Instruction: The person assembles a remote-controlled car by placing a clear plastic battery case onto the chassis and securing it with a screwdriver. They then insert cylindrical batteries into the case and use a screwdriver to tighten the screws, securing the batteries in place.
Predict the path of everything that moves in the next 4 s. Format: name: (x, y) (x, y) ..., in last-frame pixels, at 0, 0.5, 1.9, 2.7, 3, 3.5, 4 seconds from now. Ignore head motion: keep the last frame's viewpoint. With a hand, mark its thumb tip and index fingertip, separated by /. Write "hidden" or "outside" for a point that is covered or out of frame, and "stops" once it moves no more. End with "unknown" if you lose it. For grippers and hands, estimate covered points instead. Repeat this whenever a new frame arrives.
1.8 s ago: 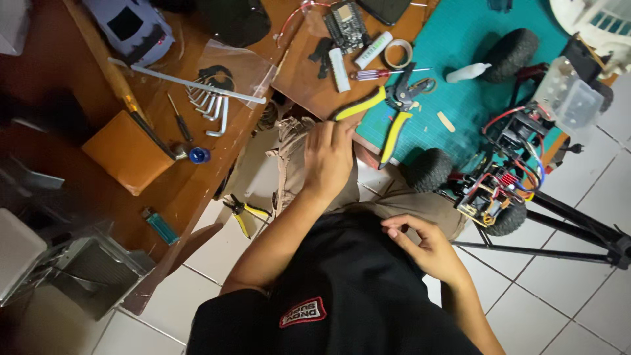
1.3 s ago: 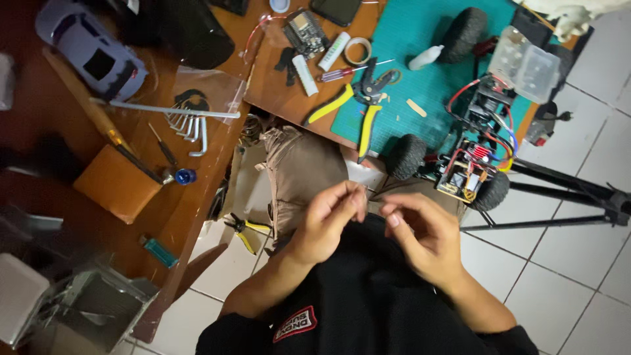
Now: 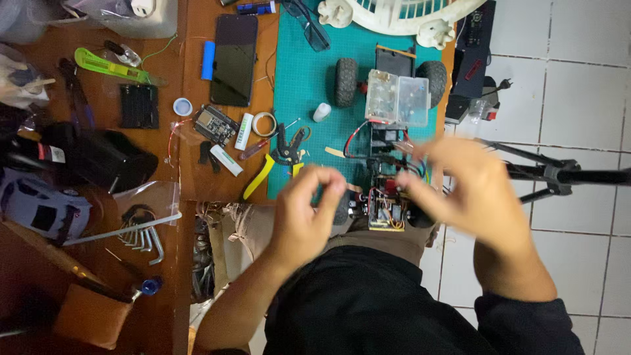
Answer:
clear plastic hinged case: (397, 99) (393, 101) (413, 131) (429, 99) stops
short thin wire: (353, 187) (360, 99) (391, 125) (389, 153) (398, 173) (404, 193) (402, 191)
left hand: (340, 183)/(338, 183) (352, 94)/(355, 98) (378, 122)/(373, 118) (377, 151)/(374, 150) (388, 171)/(385, 167) (401, 198)/(398, 194) (398, 215)/(393, 195)
right hand: (398, 179)/(413, 154) (382, 141)/(399, 70) (387, 168)/(419, 101) (407, 172)/(412, 156) (410, 175)/(421, 171) (413, 193)/(419, 191) (413, 193)/(420, 193)

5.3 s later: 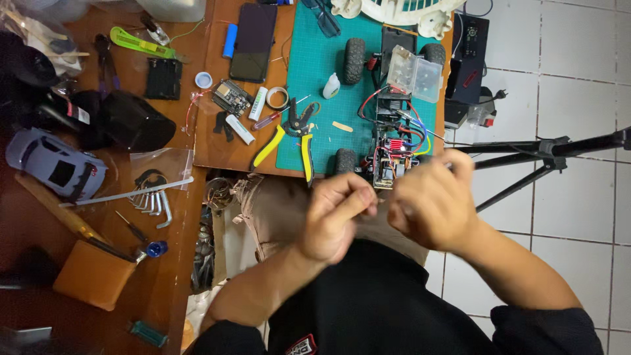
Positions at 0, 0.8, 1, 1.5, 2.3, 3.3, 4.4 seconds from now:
short thin wire: (382, 201) (373, 208) (369, 205) (372, 215) stops
left hand: (370, 196)/(372, 202) (366, 208)/(362, 206) (356, 205)/(363, 211) (359, 220)/(364, 209) (355, 231)/(359, 220) (357, 228)/(353, 220) (353, 222)/(358, 228)
right hand: (395, 197)/(403, 194) (386, 203)/(382, 212) (384, 212)/(381, 204) (388, 213)/(382, 219) (387, 209)/(382, 219) (380, 219)/(377, 222) (390, 212)/(389, 205)

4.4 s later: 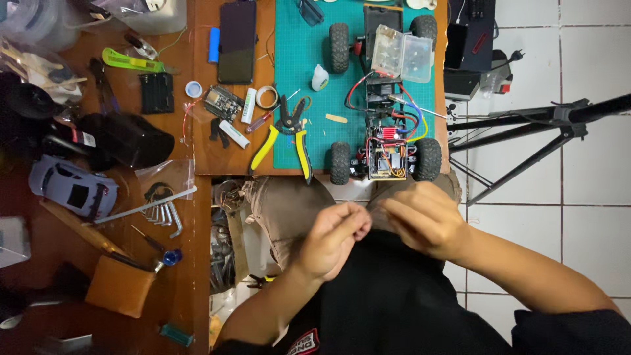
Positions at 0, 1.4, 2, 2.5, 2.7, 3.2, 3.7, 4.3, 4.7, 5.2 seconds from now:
clear plastic hinged case: (402, 54) (402, 54) (402, 54) (402, 54) (402, 54) (402, 54) (408, 64) (424, 83) (418, 91) (418, 95)
short thin wire: (375, 209) (377, 192) (392, 183) (375, 201) (345, 186) (320, 172) (316, 167) (340, 134) (373, 123) (394, 62)
left hand: (359, 216)/(365, 221) (351, 198)/(351, 188) (358, 196)/(363, 200) (367, 203)/(365, 199) (330, 184)/(334, 182) (303, 175)/(305, 171) (300, 170)/(303, 167) (325, 136)/(326, 132) (360, 125)/(358, 122) (383, 67)/(381, 62)
right hand: (394, 203)/(391, 196) (394, 191)/(395, 188) (416, 180)/(417, 175) (389, 200)/(390, 202) (396, 187)/(394, 183) (402, 100)/(430, 21) (390, 101)/(408, 36) (408, 123)/(433, 39) (404, 132)/(427, 46) (400, 137)/(425, 56)

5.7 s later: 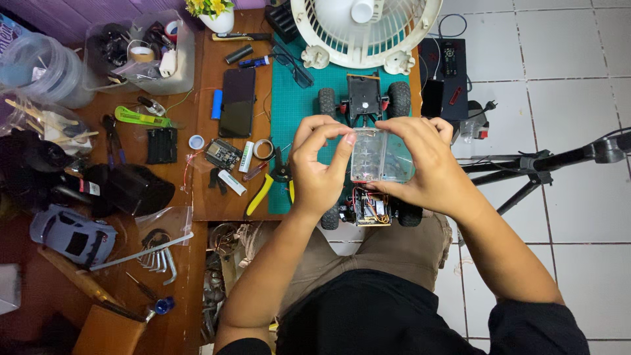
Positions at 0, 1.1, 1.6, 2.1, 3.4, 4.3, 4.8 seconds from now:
short thin wire: (360, 131) (360, 132) (361, 134) (361, 136) (365, 148) (370, 138) (371, 138)
left hand: (352, 137)/(348, 132) (352, 138)/(347, 134) (354, 141)/(351, 136) (352, 144)/(350, 135) (358, 150)/(357, 144) (363, 152)/(363, 136) (365, 150)/(365, 139)

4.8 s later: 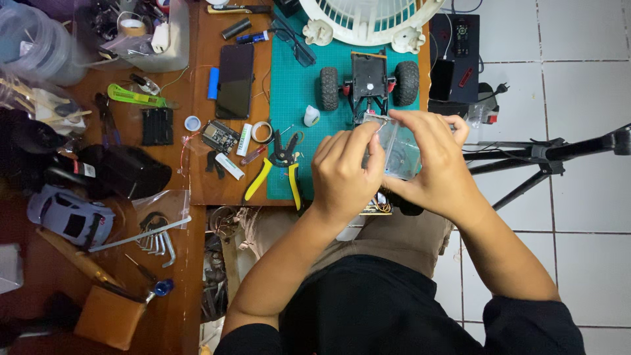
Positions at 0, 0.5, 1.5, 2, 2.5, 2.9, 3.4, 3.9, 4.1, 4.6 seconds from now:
short thin wire: (382, 124) (385, 124) (387, 118) (392, 115) hidden hidden hidden (384, 118) stops
left hand: (374, 137)/(375, 125) (372, 137)/(377, 126) (375, 131)/(381, 117) (380, 130)/(386, 117) (382, 131)/(387, 120) (380, 130)/(385, 122) (377, 126)/(380, 118) stops
right hand: (377, 174)/(393, 114) (377, 174)/(393, 114) (380, 184)/(397, 117) (397, 128)/(399, 118) (395, 135)/(395, 121) (391, 128)/(396, 117) (390, 127)/(395, 119) (388, 128)/(394, 118) (387, 133)/(396, 117) (386, 123)/(391, 120)

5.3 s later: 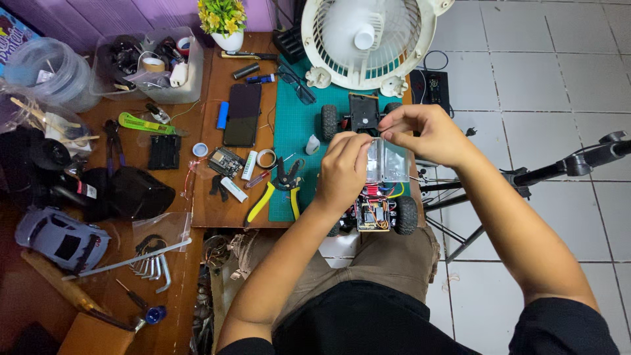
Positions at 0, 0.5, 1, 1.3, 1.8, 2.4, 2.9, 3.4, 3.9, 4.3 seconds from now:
right hand: (390, 138)/(385, 130) (380, 151)/(382, 135) (373, 144)/(376, 138) (372, 149)/(373, 141) (373, 149)/(376, 144) (374, 147)/(376, 141) (378, 147)/(375, 141) (377, 146)/(376, 131) (374, 148)/(370, 144) (373, 144)/(371, 135)

